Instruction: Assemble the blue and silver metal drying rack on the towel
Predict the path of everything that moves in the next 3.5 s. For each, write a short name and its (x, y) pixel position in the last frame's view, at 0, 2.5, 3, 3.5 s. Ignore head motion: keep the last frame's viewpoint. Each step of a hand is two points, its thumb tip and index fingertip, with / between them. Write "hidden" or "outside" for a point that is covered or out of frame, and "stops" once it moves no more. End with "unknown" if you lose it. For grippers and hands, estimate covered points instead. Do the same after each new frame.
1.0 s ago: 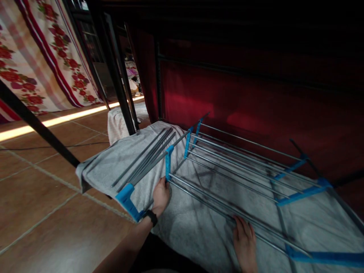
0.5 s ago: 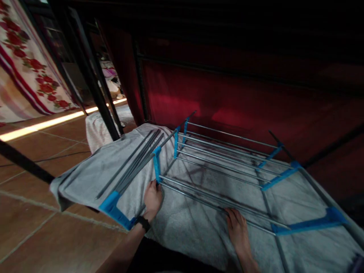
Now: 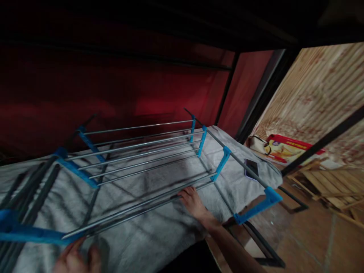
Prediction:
right hand: (181, 199)/(177, 198) (215, 185)/(213, 179) stops

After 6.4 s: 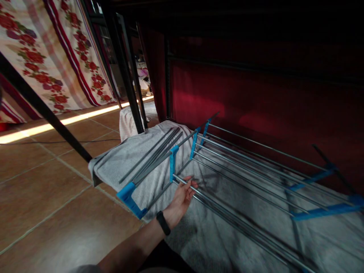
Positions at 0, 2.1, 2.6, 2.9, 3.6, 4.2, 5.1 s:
blue and silver drying rack: hidden (239, 188) (226, 180) (227, 182) (229, 182) (228, 183) (237, 189)
silver metal rod: (227, 218) (229, 219) (222, 211) (221, 213) (217, 212) (218, 213) (225, 217)
left hand: (193, 180)/(191, 179) (184, 177)/(187, 178) (189, 179)/(189, 180) (194, 198)/(195, 193) (194, 199)/(195, 198) (194, 199)/(197, 198) (171, 186)/(175, 181)

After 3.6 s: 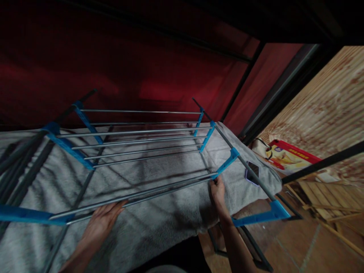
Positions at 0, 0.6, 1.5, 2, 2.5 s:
silver metal rod: (154, 197) (154, 197) (161, 195) stops
left hand: (123, 210)/(127, 205) (123, 210)/(128, 204) (72, 232)/(76, 220) (71, 228)/(77, 222) (72, 229)/(76, 222)
right hand: (212, 181)/(211, 175) (212, 181)/(214, 173) (176, 198)/(173, 193) stops

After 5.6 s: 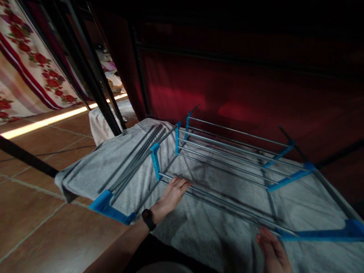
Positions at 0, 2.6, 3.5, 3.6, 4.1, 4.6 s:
left hand: (180, 191)/(194, 185) (190, 188)/(195, 185) (190, 187)/(195, 185) (189, 186)/(195, 185) (193, 191)/(198, 184) (182, 200)/(188, 199)

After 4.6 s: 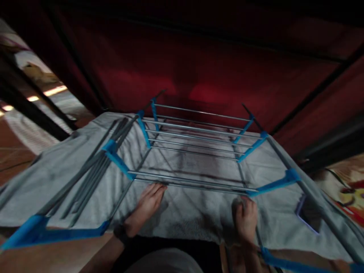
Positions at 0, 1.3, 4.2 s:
left hand: (160, 194)/(167, 190) (131, 184)/(134, 180) (132, 179)/(131, 177)
right hand: (239, 203)/(239, 197) (212, 196)/(208, 191) unknown

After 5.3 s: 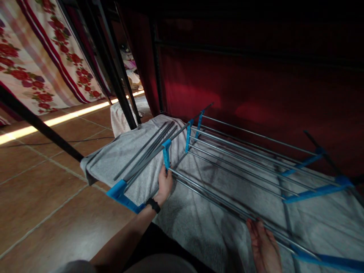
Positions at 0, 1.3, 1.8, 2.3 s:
blue and silver drying rack: (232, 177) hidden hidden (224, 174)
silver metal rod: (222, 205) (213, 198) stops
right hand: (258, 225)/(257, 225) (294, 237)/(290, 242) (293, 245)/(291, 244) (296, 258)/(297, 254)

